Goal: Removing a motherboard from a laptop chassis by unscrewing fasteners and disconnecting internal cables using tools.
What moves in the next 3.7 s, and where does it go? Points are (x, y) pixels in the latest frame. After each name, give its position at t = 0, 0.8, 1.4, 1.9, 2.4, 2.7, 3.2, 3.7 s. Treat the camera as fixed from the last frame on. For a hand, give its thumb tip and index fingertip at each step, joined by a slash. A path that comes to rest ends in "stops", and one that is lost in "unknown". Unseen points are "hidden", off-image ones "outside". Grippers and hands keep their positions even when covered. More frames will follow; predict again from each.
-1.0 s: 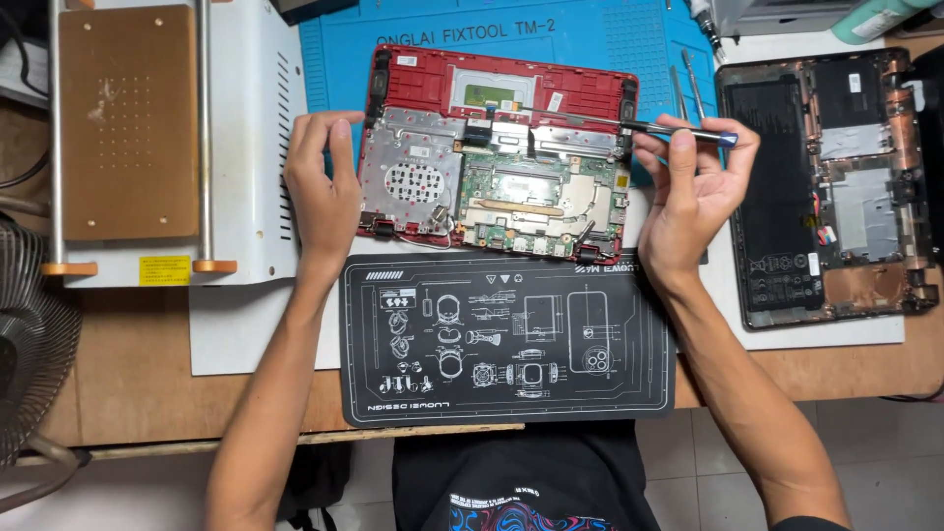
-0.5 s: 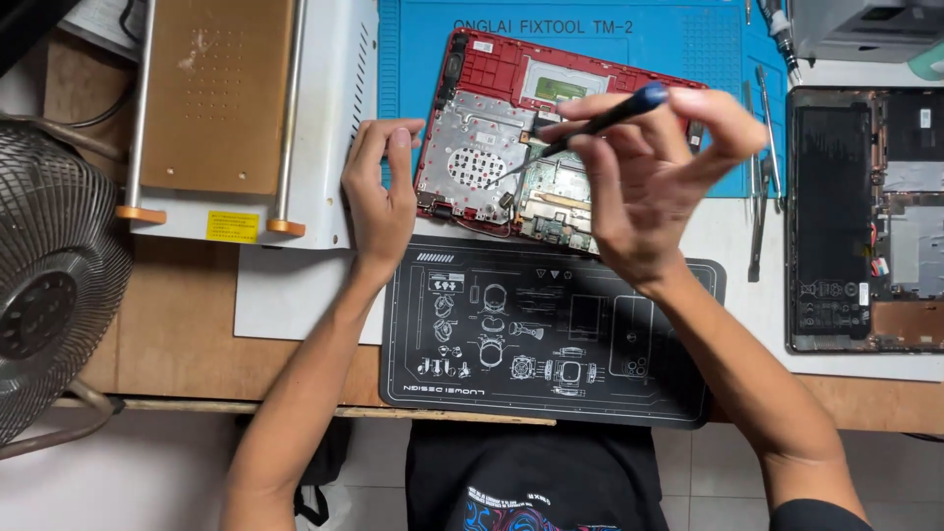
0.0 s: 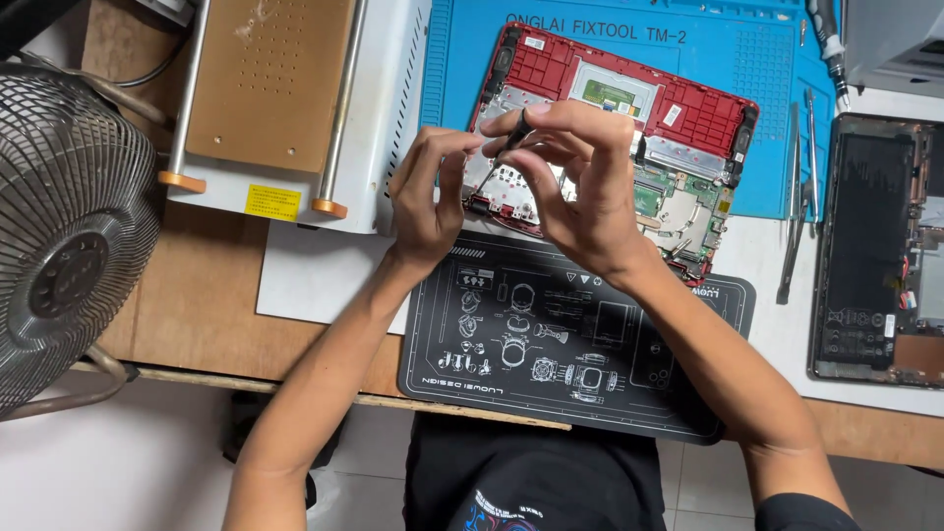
precision screwdriver with dark blue handle: (509, 145) (508, 147) (503, 155) (493, 159) (511, 145) (520, 141) (514, 146) (505, 149)
left hand: (457, 152)/(479, 145) (463, 159)/(482, 157) (484, 179)/(498, 157) (484, 178)/(497, 161) (486, 174)/(499, 169) (468, 168)/(494, 150) (446, 162)/(479, 141) (455, 165)/(483, 152)
right hand: (509, 154)/(542, 120) (507, 156)/(541, 120) (486, 177)/(532, 140) (493, 166)/(500, 140) (517, 150)/(529, 131) (509, 165)/(546, 116) (504, 169)/(537, 125) (496, 173)/(528, 130)

